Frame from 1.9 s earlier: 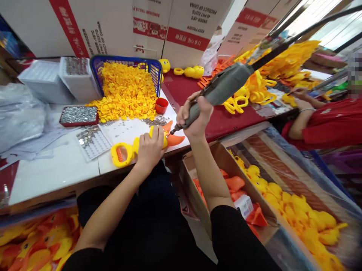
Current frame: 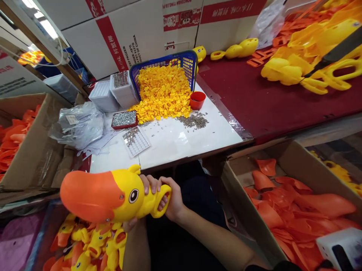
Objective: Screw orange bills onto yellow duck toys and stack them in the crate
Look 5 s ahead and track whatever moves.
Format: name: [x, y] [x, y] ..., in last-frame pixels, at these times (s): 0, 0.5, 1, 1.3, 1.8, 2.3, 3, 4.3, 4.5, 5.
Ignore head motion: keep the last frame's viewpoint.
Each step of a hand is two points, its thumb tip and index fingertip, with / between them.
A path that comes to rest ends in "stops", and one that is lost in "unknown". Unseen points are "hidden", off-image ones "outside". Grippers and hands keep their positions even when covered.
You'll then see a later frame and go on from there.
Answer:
yellow duck toy with orange bill: [127, 196] [58, 230] [82, 195] [92, 183] [102, 177] [112, 169] [181, 154] [180, 153] stops
white plastic hang strap: hidden hidden hidden hidden hidden [130, 173] hidden [198, 158] [208, 158] [202, 174]
right hand: [161, 177]/[160, 189] [119, 181]/[119, 184] [105, 157]/[112, 146] [111, 167]/[117, 152] [129, 174]/[124, 165] [129, 176]/[126, 179] [241, 144]/[223, 139] [201, 151]/[186, 148] [194, 148]/[186, 144] [186, 155]/[176, 151]

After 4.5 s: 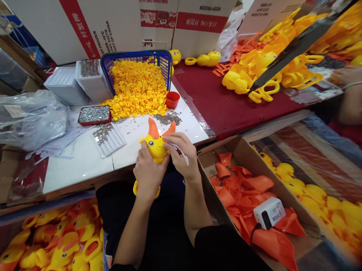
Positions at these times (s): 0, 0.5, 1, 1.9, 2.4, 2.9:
white plastic hang strap: [180, 151] [175, 167] [175, 165] [172, 154] [176, 157] [169, 151]
right hand: [167, 143]/[161, 139] [160, 150]/[151, 146] [161, 148]/[153, 145] [157, 146]/[153, 138] [164, 149]/[156, 146] [161, 146]/[159, 149]

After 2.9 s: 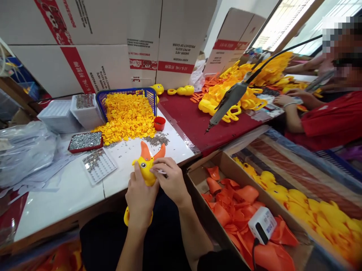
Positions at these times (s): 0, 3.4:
yellow duck toy with orange bill: [147, 170] [138, 191]
white plastic hang strap: [159, 172] [140, 210]
left hand: [156, 174]/[135, 162] [123, 179]/[118, 166]
right hand: [152, 167]/[150, 170] [140, 182]/[132, 169]

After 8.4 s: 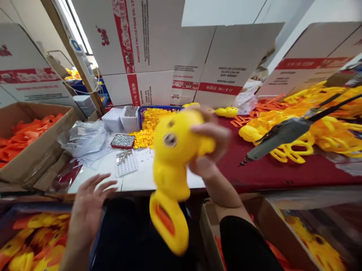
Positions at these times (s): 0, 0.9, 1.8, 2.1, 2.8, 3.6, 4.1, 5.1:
yellow duck toy without bill: [173, 166] [87, 252] [128, 236] [124, 234] [115, 236] [117, 250] [117, 251] [96, 254]
left hand: [86, 198]/[101, 180] [92, 224]/[98, 203] [116, 231]/[137, 208] [117, 231]/[129, 212] [115, 216]/[119, 203] [119, 225]/[121, 212] [123, 234]/[116, 210] [96, 228]/[109, 218]
right hand: [165, 161]/[152, 144] [91, 209]/[92, 213] [126, 159]/[123, 161] [126, 159]/[124, 158] [120, 200]/[115, 203] [129, 207]/[125, 209] [129, 218]/[127, 220] [128, 155]/[126, 155]

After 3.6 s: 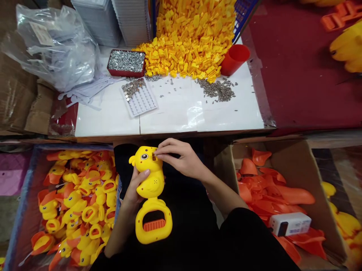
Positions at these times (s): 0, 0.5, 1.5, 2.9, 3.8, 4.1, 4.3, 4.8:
yellow duck toy without bill: [150, 184] [152, 187] [132, 188] [150, 179] [186, 142] [184, 121] stops
left hand: [149, 168]/[145, 154] [156, 176]/[140, 154] [126, 172]/[135, 160] [150, 167]/[136, 147] [167, 118]/[166, 132] [162, 92]/[165, 115] [164, 89]/[165, 111] [191, 102]/[186, 85]
right hand: [159, 154]/[154, 155] [160, 163]/[158, 165] [141, 89]/[136, 91] [157, 153]/[155, 158] [194, 117]/[187, 100] [198, 84]/[194, 78] [209, 77]/[202, 77] [219, 93]/[209, 94]

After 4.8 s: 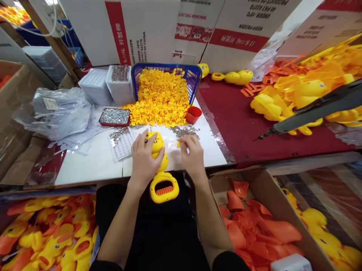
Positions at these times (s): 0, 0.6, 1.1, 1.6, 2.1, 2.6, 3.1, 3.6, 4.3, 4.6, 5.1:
gray electric screwdriver: [320, 108] [320, 108] [320, 108] [320, 108] [320, 108] [320, 108] [343, 101] hidden hidden hidden [278, 154]
yellow duck toy without bill: [159, 160] [163, 175] [161, 176] [162, 178] [161, 177] [162, 178] [162, 177] [180, 176] [181, 178] [182, 178] [178, 178]
small yellow battery cover: [179, 144] [176, 154] [165, 156] [164, 160] [167, 159] hidden hidden hidden [186, 160] [187, 160] [183, 158]
left hand: [163, 148]/[158, 135] [167, 163]/[166, 149] [168, 165]/[161, 142] [168, 166]/[171, 157] [166, 161]/[167, 155] [166, 160]/[168, 159] [166, 158]/[170, 157] [189, 159]/[190, 162] [191, 159]/[191, 162] [192, 161]/[189, 152] [188, 160]/[184, 155]
right hand: [183, 140]/[176, 141] [177, 157]/[172, 154] [165, 160]/[160, 159] [180, 146]/[176, 144] [171, 155]/[170, 157] [221, 140]/[226, 141] [288, 89]/[267, 98] [257, 139]/[222, 126] [246, 139]/[226, 134] [249, 141]/[233, 136] [228, 136]/[219, 131]

